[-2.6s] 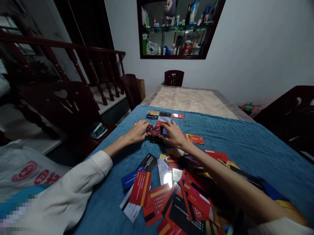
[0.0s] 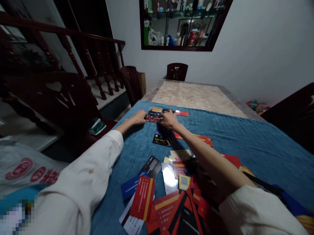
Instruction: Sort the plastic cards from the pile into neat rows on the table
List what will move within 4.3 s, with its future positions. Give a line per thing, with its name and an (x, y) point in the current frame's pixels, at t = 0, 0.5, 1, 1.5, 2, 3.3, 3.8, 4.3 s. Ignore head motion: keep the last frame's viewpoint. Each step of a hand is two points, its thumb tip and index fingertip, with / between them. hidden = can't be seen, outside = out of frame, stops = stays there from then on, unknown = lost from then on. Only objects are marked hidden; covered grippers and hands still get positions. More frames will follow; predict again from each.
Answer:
dark navy card: hidden hidden hidden outside outside (264, 217) (256, 199) (244, 181)
right hand: (159, 121)/(159, 119) (172, 122)/(170, 122) (195, 139)/(191, 140) (232, 168)/(227, 167) (278, 217)/(265, 207) outside/(259, 207) (273, 212)/(256, 201) (264, 196)/(251, 177)

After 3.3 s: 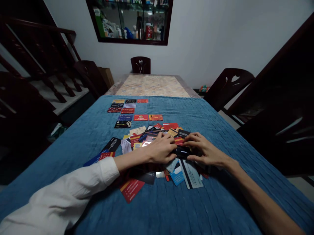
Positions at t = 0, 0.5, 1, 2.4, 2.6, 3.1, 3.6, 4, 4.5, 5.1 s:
dark navy card: (183, 152) (179, 144) (176, 137) (173, 136) (172, 136) (159, 132) (134, 125) (118, 122) (108, 121) (109, 118)
left hand: (176, 156)/(175, 152) (172, 144)/(170, 147) (164, 139)/(174, 135) (162, 140)/(169, 131) (160, 139)/(167, 132) (149, 136)/(155, 127) (125, 131)/(131, 121) (111, 128)/(116, 120) (102, 126)/(108, 120) (105, 122)/(110, 117)
right hand: (186, 158)/(180, 147) (184, 146)/(179, 145) (184, 141)/(178, 133) (178, 142)/(176, 130) (178, 141)/(176, 130) (166, 136)/(164, 126) (143, 129)/(140, 120) (126, 127)/(125, 119) (114, 125)/(116, 118) (115, 121)/(117, 116)

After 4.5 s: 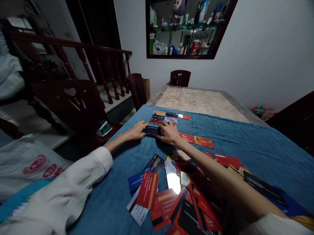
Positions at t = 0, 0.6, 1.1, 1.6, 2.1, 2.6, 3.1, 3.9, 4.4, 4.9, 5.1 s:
red card with gold stripe: (148, 190) (148, 190) (148, 190) (148, 190) (148, 190) (148, 190) (146, 193) (151, 166) (154, 161) (155, 160) (157, 157)
left hand: (144, 134)/(150, 128) (146, 130)/(150, 125) (146, 129)/(150, 126) (146, 129)/(149, 127) (147, 133)/(147, 129) (150, 145)/(152, 140) (147, 159)/(150, 158) (153, 175)/(151, 165) (151, 167)/(150, 165) (150, 164)/(151, 164) (150, 157)/(152, 160)
right hand: (157, 136)/(159, 129) (157, 131)/(158, 126) (157, 131)/(159, 128) (156, 131)/(159, 128) (159, 134)/(156, 130) (157, 157)/(152, 154) (154, 184)/(145, 181) (158, 172)/(154, 163) (160, 169)/(157, 158) (161, 162)/(157, 158) (163, 157)/(160, 157)

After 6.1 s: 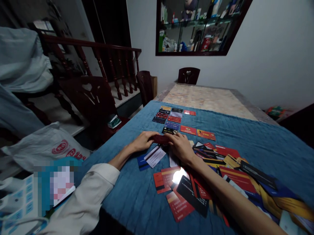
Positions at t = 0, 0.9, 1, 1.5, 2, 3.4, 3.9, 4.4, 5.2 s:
red card with gold stripe: (161, 139) (173, 128) (177, 124) (187, 115) (192, 109) (191, 112) stops
left hand: (152, 141)/(161, 136) (165, 130)/(171, 121) (169, 128)/(174, 119) (180, 118)/(184, 112) (185, 113)/(188, 107) (184, 112)/(186, 113) (184, 112)/(186, 113) (184, 111)/(185, 112) (172, 126)/(174, 128)
right hand: (170, 142)/(163, 135) (182, 133)/(178, 123) (185, 130)/(181, 120) (193, 121)/(190, 112) (197, 115)/(195, 107) (196, 114)/(193, 115) (196, 115)/(193, 115) (195, 114)/(192, 113) (183, 127)/(180, 129)

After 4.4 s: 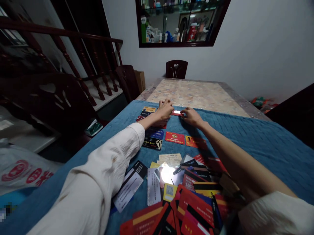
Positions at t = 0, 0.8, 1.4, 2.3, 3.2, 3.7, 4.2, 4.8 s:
pale lavender card: (129, 189) (129, 189) (125, 192) (131, 176) (133, 172) (136, 165) (136, 165) (131, 157)
left hand: (169, 114)/(171, 114) (153, 139)/(156, 140) (131, 163)/(132, 167) (128, 185)/(131, 171) (124, 172)/(128, 175) (126, 163)/(130, 166) (125, 163)/(129, 165) (125, 162)/(130, 159)
right hand: (182, 116)/(180, 114) (167, 138)/(164, 139) (138, 187)/(131, 178) (136, 185)/(135, 168) (144, 167)/(139, 166) (148, 164)/(146, 163) (149, 162)/(147, 164) (138, 152)/(134, 150)

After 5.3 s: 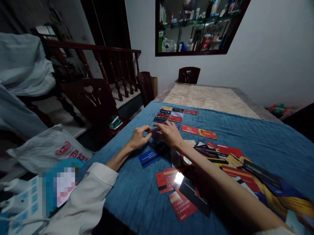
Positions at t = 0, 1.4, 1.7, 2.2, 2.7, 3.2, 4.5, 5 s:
pale lavender card: (155, 132) (154, 135) (155, 133) (166, 125) (176, 116) stops
left hand: (151, 133)/(152, 133) (149, 139)/(152, 129) (150, 137)/(153, 127) (159, 129)/(164, 121) (169, 119)/(172, 114) (172, 115)/(174, 111) (171, 115)/(175, 114) (171, 115)/(174, 115)
right hand: (158, 132)/(153, 127) (159, 139)/(155, 130) (161, 136)/(159, 128) (171, 131)/(170, 122) (181, 121)/(180, 114) (184, 116)/(182, 112) (183, 116)/(181, 116) (183, 116)/(180, 116)

